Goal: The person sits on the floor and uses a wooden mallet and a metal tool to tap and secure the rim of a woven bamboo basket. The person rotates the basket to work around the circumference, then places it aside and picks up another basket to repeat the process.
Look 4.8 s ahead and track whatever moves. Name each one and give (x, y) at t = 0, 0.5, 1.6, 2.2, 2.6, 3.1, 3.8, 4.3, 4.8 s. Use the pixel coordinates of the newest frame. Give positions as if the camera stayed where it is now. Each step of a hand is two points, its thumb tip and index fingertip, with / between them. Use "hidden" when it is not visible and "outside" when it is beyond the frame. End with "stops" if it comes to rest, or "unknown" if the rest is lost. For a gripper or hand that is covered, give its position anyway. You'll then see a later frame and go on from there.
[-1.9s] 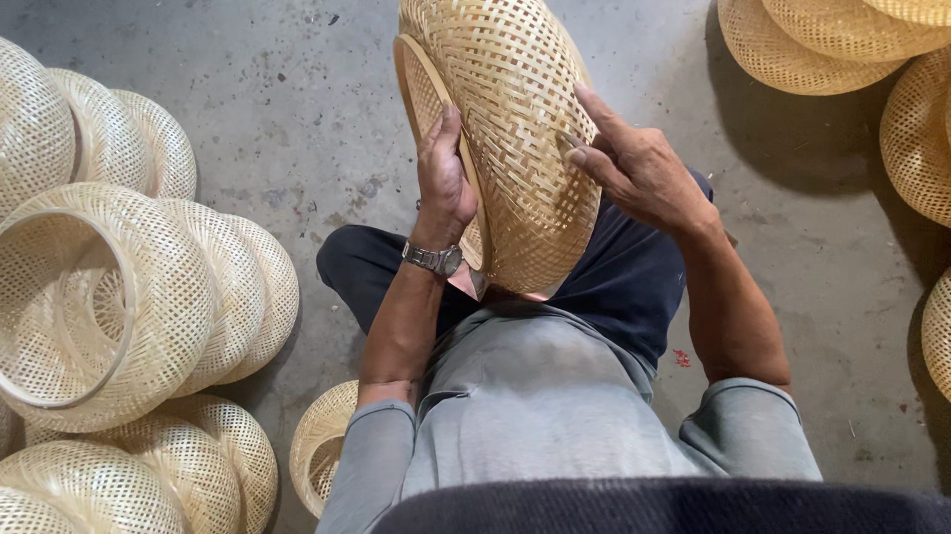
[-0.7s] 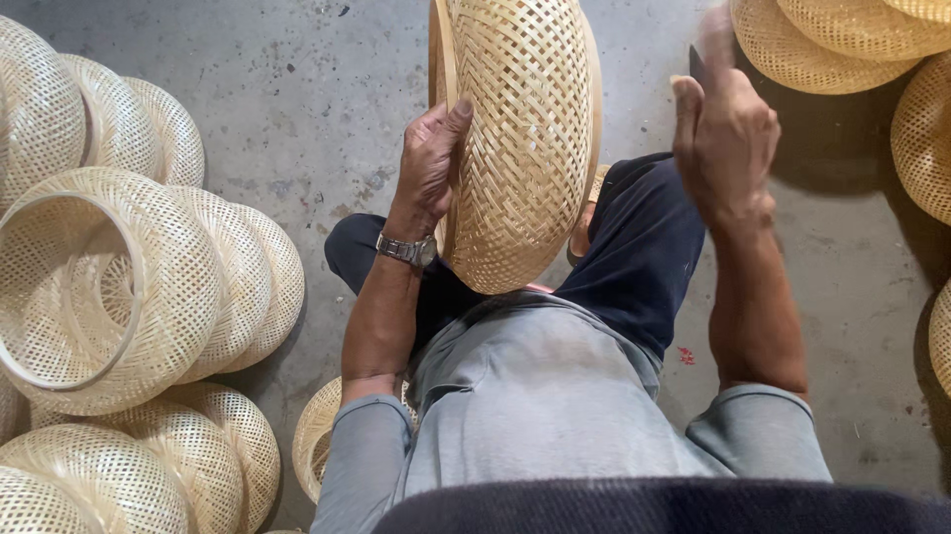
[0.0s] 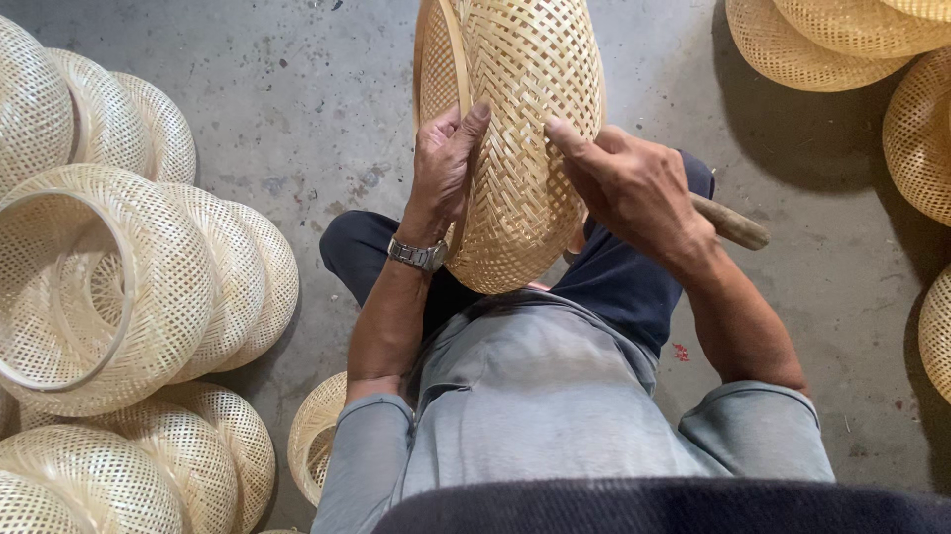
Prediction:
wooden-handled knife: (676, 197) (703, 170) (670, 168) (663, 176) (661, 173) (668, 184) (689, 176) (655, 175) (658, 171)
left hand: (479, 106)/(503, 99) (477, 108)/(499, 102) (462, 121)/(487, 114) (434, 135)/(465, 125) (435, 136)/(466, 126) (429, 148)/(460, 131) (422, 146)/(450, 130) (423, 149)/(450, 128) (412, 152)/(443, 133)
right hand: (568, 172)/(556, 125) (625, 127)/(634, 69) (596, 129)/(588, 99) (583, 148)/(597, 84) (576, 146)/(579, 89) (574, 164)/(565, 136) (625, 123)/(640, 68) (579, 139)/(598, 73) (594, 114)/(597, 70)

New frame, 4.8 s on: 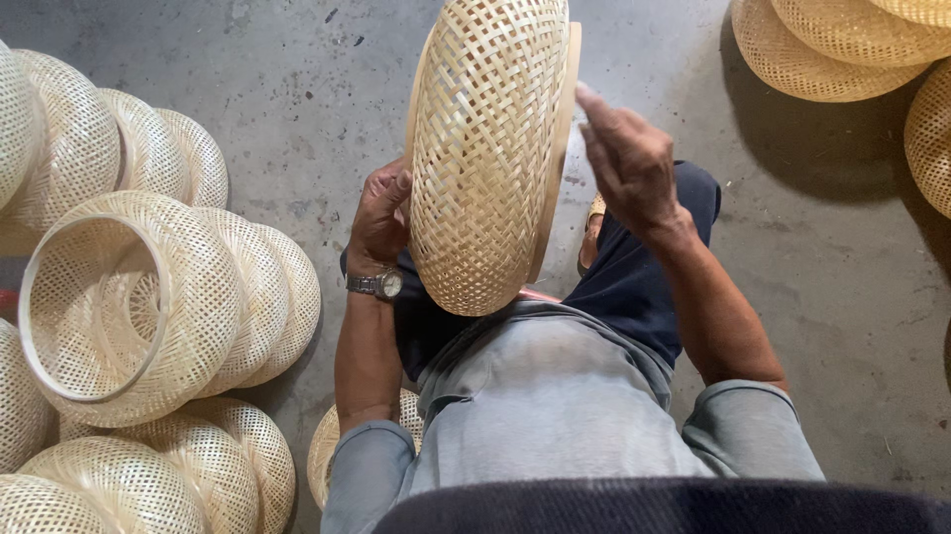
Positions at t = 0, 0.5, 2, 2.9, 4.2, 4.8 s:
wooden-handled knife: (642, 183) (644, 179) (628, 200) (625, 183) (640, 182) (629, 187)
right hand: (578, 130)/(577, 88) (564, 150)/(568, 88) (543, 180)/(542, 117) (547, 155)/(533, 123) (556, 160)/(557, 99) (537, 175)/(533, 110)

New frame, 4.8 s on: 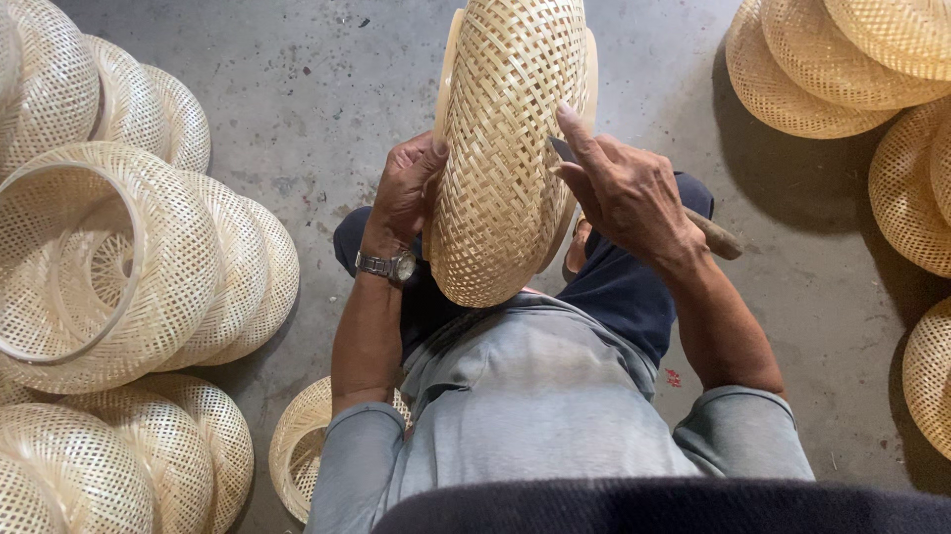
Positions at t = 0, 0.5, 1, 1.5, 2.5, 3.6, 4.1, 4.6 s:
woven bamboo basket: (511, 145) (510, 143) (505, 143) (501, 141) (486, 147) (509, 156) stops
wooden-handled knife: (648, 196) (641, 203) (640, 189) (638, 196) (595, 272) (653, 238) (652, 235) (674, 238)
left hand: (438, 143)/(468, 139) (437, 142)/(468, 135) (436, 138)/(463, 132) (440, 140)/(466, 132) (427, 123)/(451, 117) (450, 147)/(469, 131) (456, 143)/(476, 134) (468, 143)/(486, 133)
right hand: (559, 174)/(566, 110) (555, 167)/(545, 127) (557, 158)/(566, 94) (548, 151)/(540, 111) (603, 201)/(575, 213) (561, 211)/(578, 166) (553, 214)/(578, 152) (559, 209)/(585, 146)

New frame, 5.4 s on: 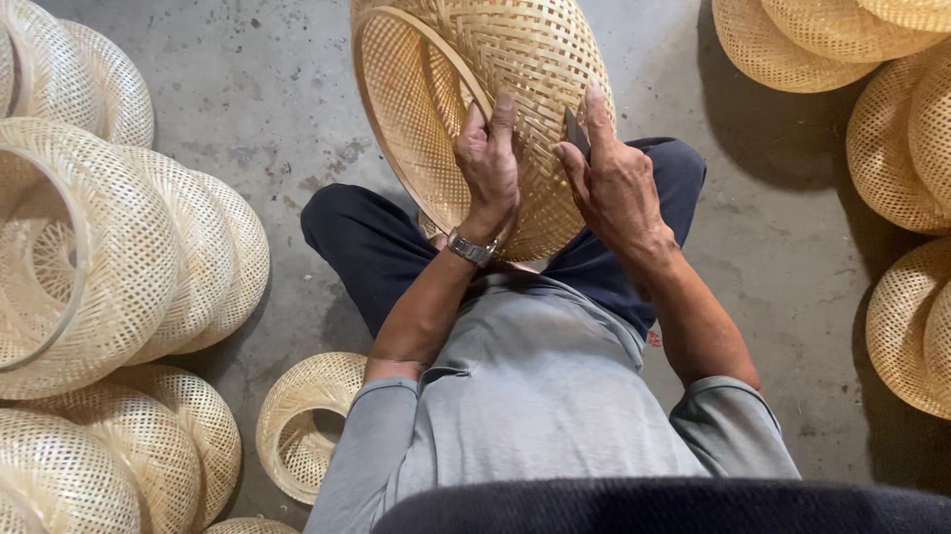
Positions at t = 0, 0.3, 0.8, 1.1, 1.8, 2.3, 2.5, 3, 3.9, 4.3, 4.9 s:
woven bamboo basket: (484, 104) (474, 100) (489, 101) (496, 108) (497, 107) (498, 106) (497, 105) (486, 119) (506, 111) (475, 89) (504, 70)
wooden-handled knife: (602, 185) (599, 181) (620, 180) (635, 180) (676, 178) (692, 170) (677, 172) (623, 188) (596, 146) (673, 184) (694, 177)
left hand: (502, 98)/(514, 114) (511, 100)/(522, 110) (528, 127)/(526, 133) (486, 108)/(503, 141) (489, 110)/(501, 91) (492, 116)/(503, 92) (487, 120)/(498, 100) (417, 132)/(448, 130) (390, 37)/(470, 49) (479, 16)/(505, 14) (507, 27)/(525, 26)
right hand: (562, 150)/(600, 85) (564, 144)/(583, 88) (527, 153)/(537, 101) (613, 118)/(618, 69) (576, 148)/(593, 73) (580, 142)/(585, 76) (573, 140)/(563, 93) (612, 121)/(591, 120) (576, 105)/(565, 108) (712, 102)/(671, 90) (592, 130)/(639, 46)

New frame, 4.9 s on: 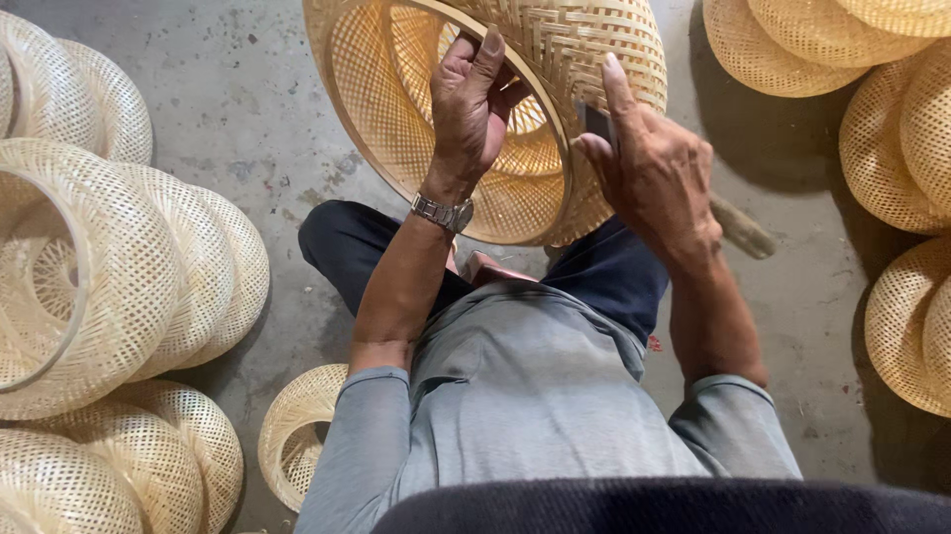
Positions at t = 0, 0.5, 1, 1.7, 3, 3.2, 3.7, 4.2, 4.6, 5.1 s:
woven bamboo basket: (487, 83) (478, 103) (483, 104) (509, 114) (509, 108) (491, 118) (483, 115) (517, 118) (462, 94) (450, 80)
wooden-handled knife: (676, 181) (690, 167) (683, 163) (675, 178) (613, 155) (589, 147) (564, 124) (617, 168) (612, 208) (593, 226)
left hand: (489, 42)/(507, 41) (492, 43)/(510, 41) (492, 51)/(511, 51) (512, 83)/(531, 98) (423, 151)/(449, 161) (412, 174)/(437, 184) (371, 136)/(429, 131) (416, 58)/(466, 56) (504, 125)/(496, 119) (558, 166)/(524, 142)
right hand: (575, 139)/(616, 57) (573, 134)/(585, 64) (585, 121)/(582, 81) (642, 120)/(645, 101) (616, 86)/(581, 103) (569, 83)/(553, 93) (524, 71)/(518, 89) (588, 128)/(575, 126) (592, 149)/(575, 136) (584, 185)/(568, 179)

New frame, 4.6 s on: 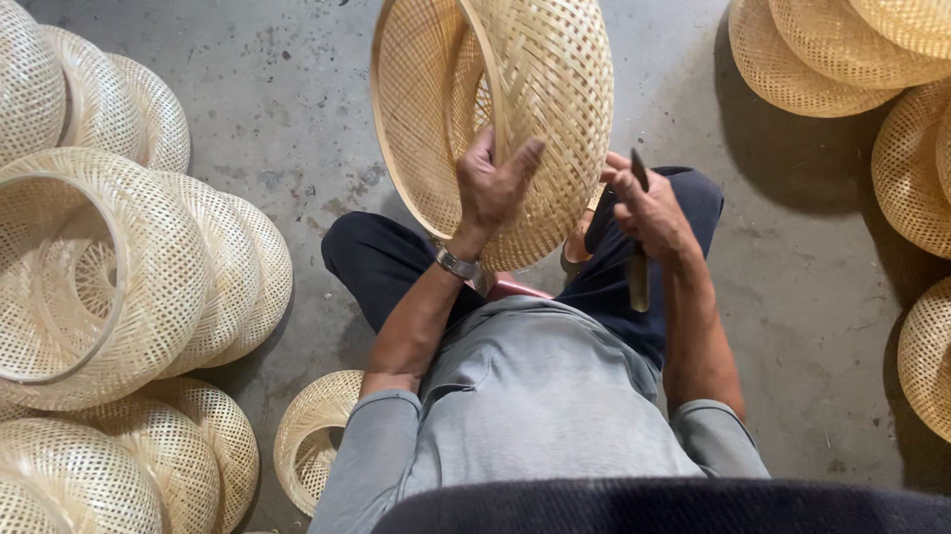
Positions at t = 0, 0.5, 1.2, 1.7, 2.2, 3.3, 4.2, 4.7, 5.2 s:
woven bamboo basket: (495, 113) (484, 99) (525, 111) (599, 134) (555, 135) (528, 130) (527, 128) (519, 126) (542, 112)
wooden-handled knife: (639, 230) (618, 248) (661, 256) (751, 192) (708, 176) (681, 203) (651, 208) (684, 207) (673, 289)
left hand: (534, 145)/(527, 138) (586, 187)/(554, 162) (583, 170)/(569, 144) (635, 205)/(613, 171) (616, 195)/(631, 168) (537, 74)/(552, 83) (537, 88)/(554, 93) (547, 85)/(563, 92) (571, 33)/(585, 43)
right hand: (621, 172)/(605, 156) (611, 206)/(595, 199) (628, 201)/(621, 179) (697, 154)/(731, 81) (600, 153)/(662, 74) (643, 166)/(634, 105) (606, 177)/(619, 95) (622, 174)/(630, 133) (585, 276)/(579, 241)

